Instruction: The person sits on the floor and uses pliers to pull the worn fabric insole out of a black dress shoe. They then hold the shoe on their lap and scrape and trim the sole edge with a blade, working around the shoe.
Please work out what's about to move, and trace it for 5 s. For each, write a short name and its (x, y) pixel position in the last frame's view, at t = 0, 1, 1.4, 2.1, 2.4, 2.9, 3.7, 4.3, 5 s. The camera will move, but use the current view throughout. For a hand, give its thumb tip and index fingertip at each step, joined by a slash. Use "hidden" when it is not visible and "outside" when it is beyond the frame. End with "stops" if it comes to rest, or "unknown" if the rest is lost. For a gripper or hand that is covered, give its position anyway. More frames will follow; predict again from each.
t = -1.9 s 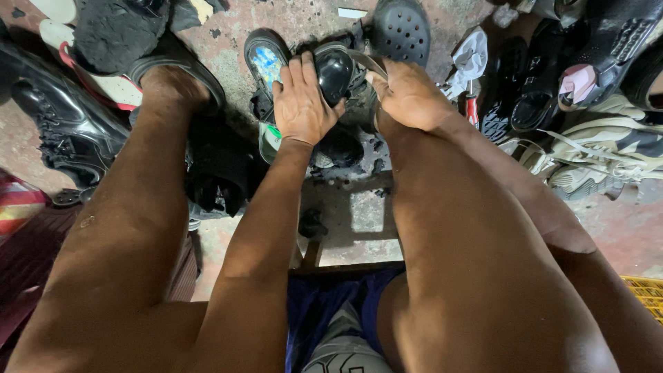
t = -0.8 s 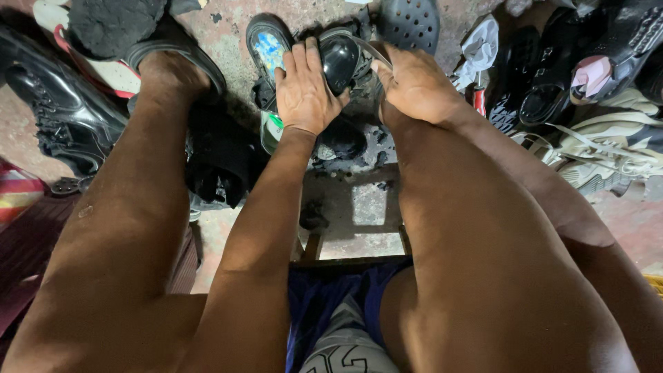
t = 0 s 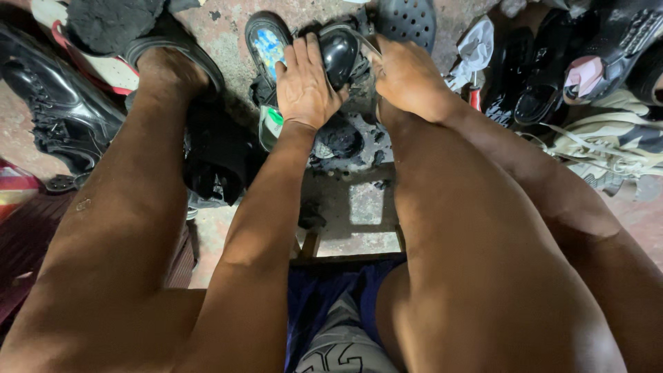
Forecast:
black dress shoe: (321, 62) (325, 60) (325, 70) (330, 56) (320, 75) (348, 148) outside outside outside
wide curved knife: (370, 47) (371, 30) (379, 48) (377, 24) (375, 48) (555, 239) outside outside outside
left hand: (349, 85)/(308, 21) (346, 88)/(312, 17) (345, 97)/(309, 29) (345, 84)/(319, 18) (351, 96)/(305, 35) (406, 165)/(313, 93) outside outside outside
right hand: (379, 68)/(375, 47) (372, 55)/(372, 42) (373, 62)/(381, 54) (371, 56)/(379, 46) (367, 66)/(369, 57) (539, 258)/(541, 196) outside outside outside

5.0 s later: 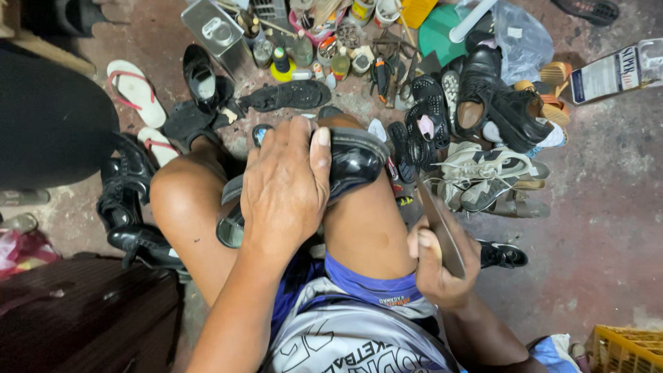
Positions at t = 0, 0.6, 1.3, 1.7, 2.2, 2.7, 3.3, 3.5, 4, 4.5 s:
black dress shoe: (302, 181) (302, 184) (313, 178) (312, 180) (309, 180) (299, 183) (294, 193) (294, 196) (284, 195) (289, 204)
wide curved knife: (440, 230) (402, 215) (405, 214) (404, 217) (399, 215) (398, 209) (400, 224) (396, 223) (402, 205) (408, 222)
left hand: (324, 137)/(308, 137) (322, 142)/(309, 142) (335, 134)/(321, 139) (333, 134)/(318, 137) (337, 128)/(328, 131) (324, 134)/(319, 141) (319, 146)/(314, 146) (321, 150)/(317, 154) (306, 149)/(303, 154) (319, 160)/(312, 163)
right hand: (424, 228)/(428, 195) (395, 214)/(398, 180) (404, 219)/(409, 177) (410, 228)/(411, 180) (409, 229)/(408, 179) (393, 213)/(395, 172) (389, 222)/(395, 179) (388, 221)/(386, 178) (378, 205)/(375, 234) (401, 230)/(393, 263)

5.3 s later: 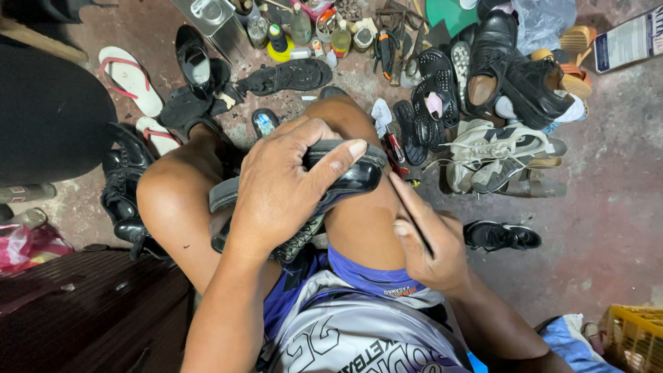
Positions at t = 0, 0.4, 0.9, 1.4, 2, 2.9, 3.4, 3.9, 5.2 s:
wide curved knife: (413, 218) (412, 226) (406, 230) (404, 225) (411, 215) (401, 224) (402, 226) (400, 227) (414, 203)
left hand: (358, 151)/(335, 149) (361, 159)/(335, 156) (358, 154)/(335, 152) (358, 151)/(334, 151) (336, 133)/(325, 139) (343, 134)/(325, 148) (344, 135)/(326, 148) (344, 141)/(335, 147) (320, 127)/(304, 135)
right hand: (397, 219)/(400, 177) (404, 228)/(402, 188) (405, 228)/(401, 188) (406, 226)/(403, 182) (403, 217)/(397, 173) (404, 230)/(398, 181) (411, 236)/(399, 182) (406, 243)/(399, 183) (403, 213)/(399, 181)

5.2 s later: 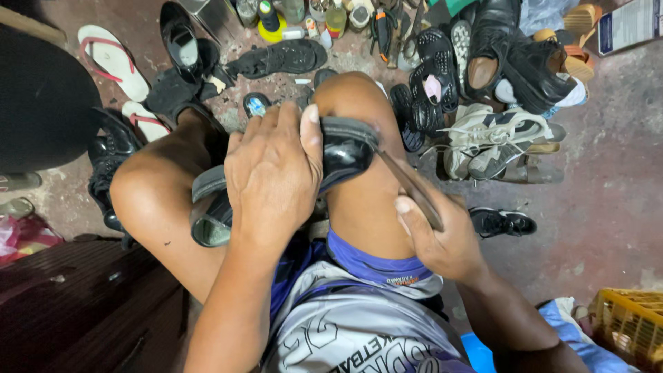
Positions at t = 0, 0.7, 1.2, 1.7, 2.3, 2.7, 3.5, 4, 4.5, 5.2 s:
black dress shoe: (284, 174) (285, 174) (287, 175) (281, 177) (284, 183) stops
wide curved knife: (412, 193) (401, 204) (399, 206) (411, 187) (412, 204) (399, 214) (414, 199) (414, 199) (423, 215) (407, 213)
left hand: (313, 112)/(295, 121) (313, 116)/(297, 131) (316, 123)/(303, 129) (312, 124)/(303, 136) (323, 140)/(302, 146) (327, 139)/(308, 145) (321, 144)/(305, 153) (351, 146)/(327, 145) (354, 146)/(321, 150) (352, 144)/(321, 147)
right hand: (401, 203)/(397, 169) (404, 208)/(394, 163) (414, 228)/(397, 161) (395, 201)/(392, 179) (398, 216)/(394, 186) (411, 230)/(396, 171) (400, 213)/(389, 220) (398, 214)/(393, 213) (412, 224)/(407, 185) (414, 215)/(399, 177)

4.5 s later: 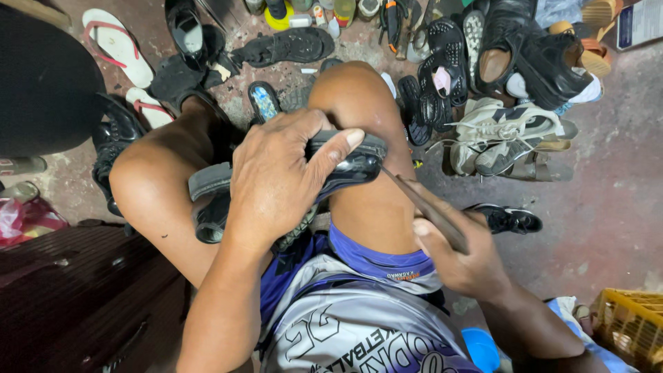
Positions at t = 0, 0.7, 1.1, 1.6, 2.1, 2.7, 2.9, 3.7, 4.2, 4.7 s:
black dress shoe: (286, 183) (287, 180) (288, 179) (284, 184) (279, 173) (275, 174) (274, 174) (271, 179) (268, 183) (277, 182)
wide curved knife: (429, 211) (413, 209) (413, 210) (408, 198) (424, 189) (410, 203) (402, 201) (392, 205) (426, 187) (410, 219)
left hand: (359, 139)/(325, 141) (357, 137)/(325, 139) (357, 136)/(327, 140) (334, 126)/(323, 134) (342, 169)/(301, 103) (350, 180)/(289, 108) (349, 181)/(288, 107) (339, 188)/(294, 137) (339, 190)/(294, 141) (348, 190)/(297, 135)
right hand: (417, 221)/(413, 180) (420, 212)/(406, 172) (419, 226)/(403, 168) (414, 221)/(397, 157) (413, 205)/(405, 199) (405, 207)/(398, 161) (401, 218)/(398, 164) (406, 227)/(389, 160) (411, 204)/(411, 216) (414, 219)/(401, 178)

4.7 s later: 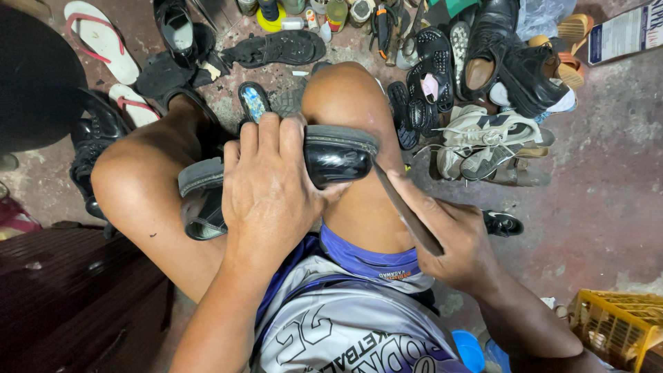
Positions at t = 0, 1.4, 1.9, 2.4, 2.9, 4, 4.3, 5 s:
black dress shoe: (278, 174) (272, 170) (274, 179) (279, 174) (282, 172) (273, 189) (272, 187) (261, 181)
wide curved knife: (409, 212) (391, 191) (415, 198) (420, 185) (402, 198) (416, 191) (402, 204) (416, 178)
left hand: (348, 184)/(300, 127) (342, 179)/(296, 127) (350, 181)/(301, 129) (357, 126)/(326, 125) (361, 124)/(330, 126) (336, 145)/(313, 143) (339, 139)/(317, 136) (322, 130)/(309, 134)
right hand: (412, 213)/(402, 172) (396, 214)/(388, 152) (397, 214)/(391, 221) (402, 203)/(395, 210) (412, 212)/(393, 151) (402, 210)/(394, 215) (407, 217)/(393, 163) (395, 192)/(390, 201)

